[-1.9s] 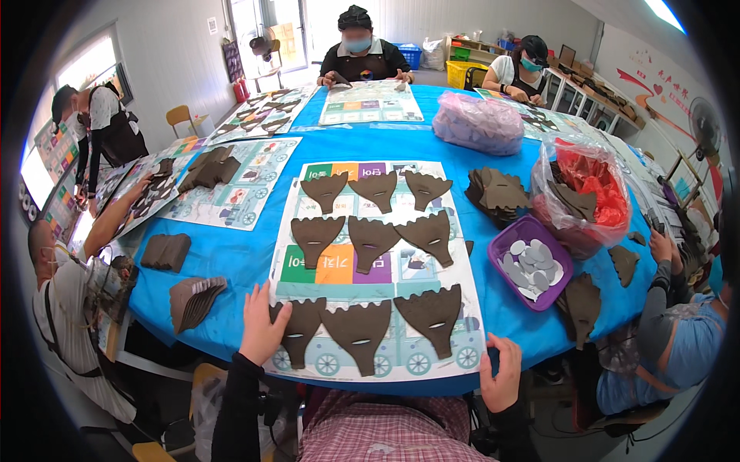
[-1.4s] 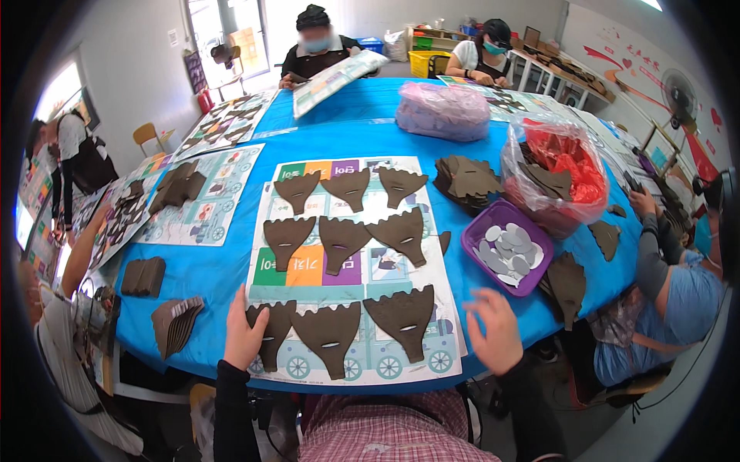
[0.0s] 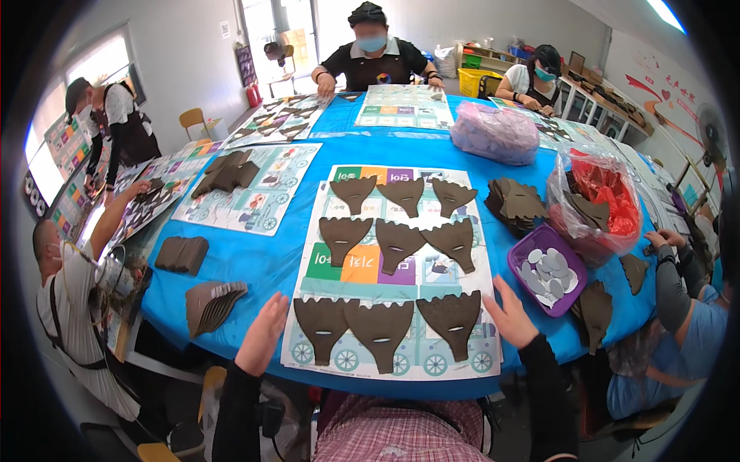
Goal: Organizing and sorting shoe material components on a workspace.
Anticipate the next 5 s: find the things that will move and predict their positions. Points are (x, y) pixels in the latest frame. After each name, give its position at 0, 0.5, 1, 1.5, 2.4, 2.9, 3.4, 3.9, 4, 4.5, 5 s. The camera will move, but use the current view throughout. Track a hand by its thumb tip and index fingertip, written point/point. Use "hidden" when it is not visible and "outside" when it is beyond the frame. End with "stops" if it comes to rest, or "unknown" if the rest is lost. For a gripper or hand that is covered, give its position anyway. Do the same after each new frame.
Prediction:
fanned stack of brown shoe pieces: (212, 305) (212, 305) (212, 292) (225, 291) (603, 378) (633, 313) (621, 278) (628, 284) stops
left hand: (273, 304)/(282, 295) (268, 317)/(241, 294) (211, 305)/(198, 297) (218, 322)/(219, 316) outside/(454, 453) (431, 452)/(447, 437) (282, 385)/(278, 370) (298, 405)/(299, 395) (305, 405)/(306, 393) (317, 411)/(314, 401) unknown
right hand: (485, 303)/(499, 278) (490, 312)/(499, 286) (490, 309)/(495, 290) (417, 406)/(423, 382) (607, 387)/(611, 373) (640, 322)/(641, 311) (620, 283)/(634, 286) (527, 396)/(536, 386) (482, 415)/(492, 400) (461, 412)/(477, 400) (466, 395)/(470, 397)

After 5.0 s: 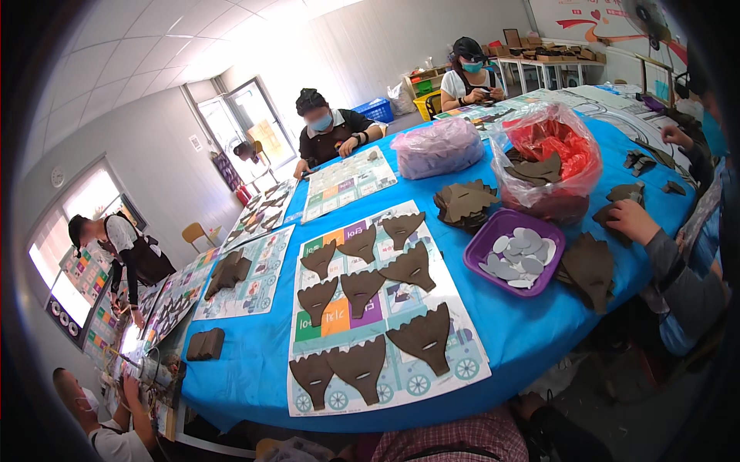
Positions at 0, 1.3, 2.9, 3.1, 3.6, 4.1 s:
right hand: (510, 403)/(518, 403) (441, 340)/(445, 335) (494, 453)/(503, 444) (506, 452)/(514, 440) (506, 442)/(514, 438) (515, 390)/(524, 389)

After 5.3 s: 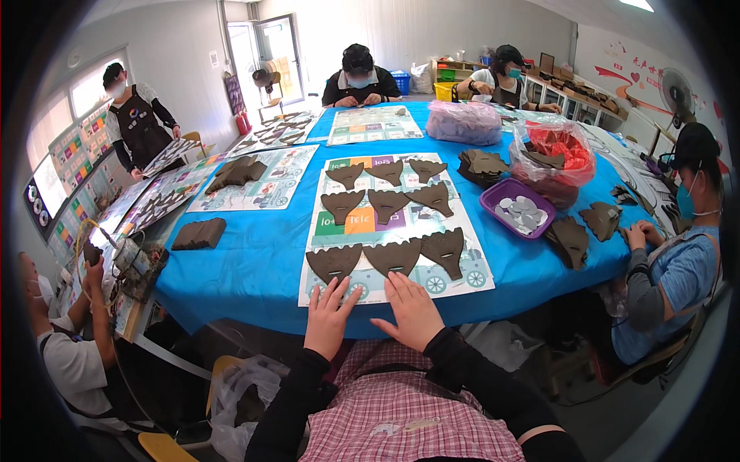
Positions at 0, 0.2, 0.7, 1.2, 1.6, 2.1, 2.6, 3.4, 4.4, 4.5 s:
translucent gray plastic bag: (502, 344) (502, 344) (502, 344) (502, 344) (502, 344) (502, 344) (502, 344) (502, 344) (526, 342) (525, 347)
left hand: (340, 311)/(359, 289) (342, 312)/(359, 291) (336, 308)/(356, 290) (332, 307)/(352, 289) (356, 311)/(355, 276) (280, 228)/(280, 208) (390, 229)/(409, 211) (474, 315)/(499, 304) (508, 350)/(496, 337) (509, 353)/(496, 337)
right hand: (376, 320)/(390, 281) (399, 305)/(408, 268) (430, 292)/(450, 264) (625, 435)/outside (528, 151)/(516, 146) (512, 175)/(502, 170) (498, 146)/(496, 138) (546, 315)/(551, 314) (494, 361)/(491, 359) (488, 367)/(485, 364)

